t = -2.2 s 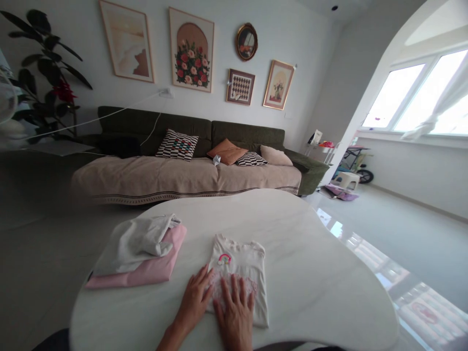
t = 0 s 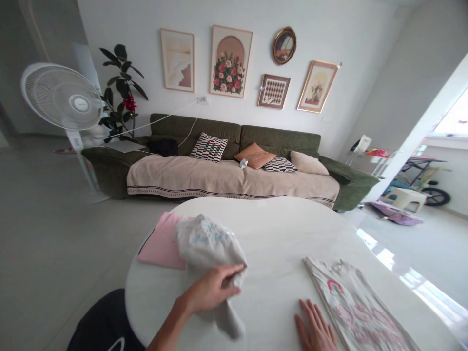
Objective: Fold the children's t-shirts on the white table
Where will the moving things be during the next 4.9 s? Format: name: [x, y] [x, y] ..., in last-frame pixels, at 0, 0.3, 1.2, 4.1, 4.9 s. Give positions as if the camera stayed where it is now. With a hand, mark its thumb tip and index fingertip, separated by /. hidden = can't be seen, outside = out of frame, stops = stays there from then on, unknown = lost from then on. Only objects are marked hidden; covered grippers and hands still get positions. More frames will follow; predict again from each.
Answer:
grey t-shirt with blue lettering: [212, 261] [227, 292] [274, 281] [256, 278] [255, 275]
left hand: [226, 272]/[231, 258] [207, 301]/[211, 281] unknown
right hand: [300, 318]/[301, 301] [274, 331]/[273, 310] [230, 309]/[218, 277] unknown

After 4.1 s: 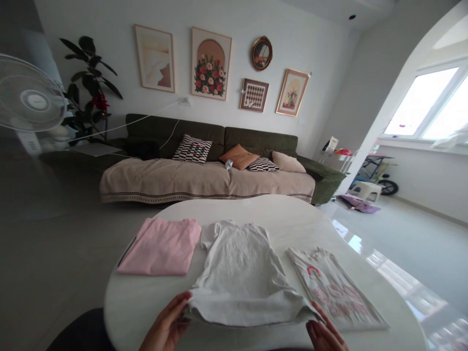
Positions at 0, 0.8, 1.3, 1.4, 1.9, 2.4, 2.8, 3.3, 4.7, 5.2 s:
grey t-shirt with blue lettering: [243, 273] [242, 271] [241, 280] [241, 282] [232, 276] [231, 277] [239, 276] [242, 272] stops
left hand: [189, 305]/[190, 292] [177, 298]/[175, 306] [241, 270]/[239, 255] stops

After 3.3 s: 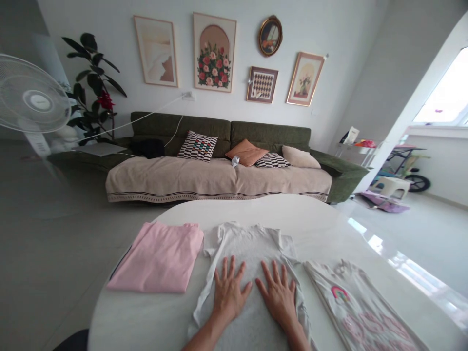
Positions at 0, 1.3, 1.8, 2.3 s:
left hand: [250, 284]/[245, 263] [224, 345]/[234, 320] stops

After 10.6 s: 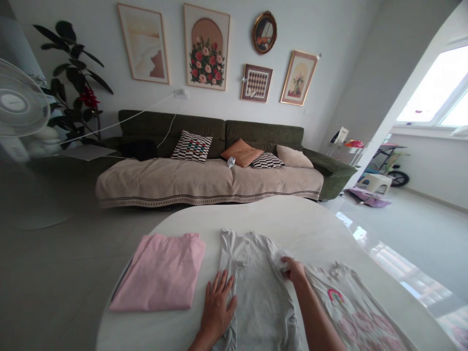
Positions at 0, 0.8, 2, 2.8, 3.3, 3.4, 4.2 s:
grey t-shirt with blue lettering: [257, 293] [246, 295] [249, 318] [245, 285] [243, 284] [243, 284] [244, 288]
left hand: [233, 298]/[234, 278] [231, 299]/[234, 278] [251, 287]/[250, 266] [262, 295]/[257, 271] stops
right hand: [281, 252]/[282, 254] [241, 253]/[235, 250] unknown

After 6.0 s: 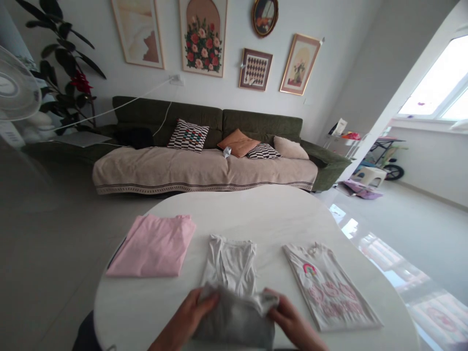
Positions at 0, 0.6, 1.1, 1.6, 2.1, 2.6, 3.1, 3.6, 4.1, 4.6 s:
grey t-shirt with blue lettering: [233, 292] [231, 278] [230, 275] [230, 275] [229, 272] [231, 279] [244, 288] [242, 287] stops
left hand: [212, 294]/[220, 290] [219, 240]/[222, 243] [213, 238]/[213, 238] [225, 255]/[219, 239] [215, 270]/[210, 256] [222, 274]/[222, 255] [239, 284]/[243, 274] [222, 247]/[222, 250] [227, 245]/[226, 246] [222, 251]/[219, 241]
right hand: [266, 308]/[258, 298] [251, 246]/[248, 247] [255, 246]/[255, 243] [240, 252]/[248, 241] [232, 273]/[241, 257] [231, 268]/[235, 255] unknown

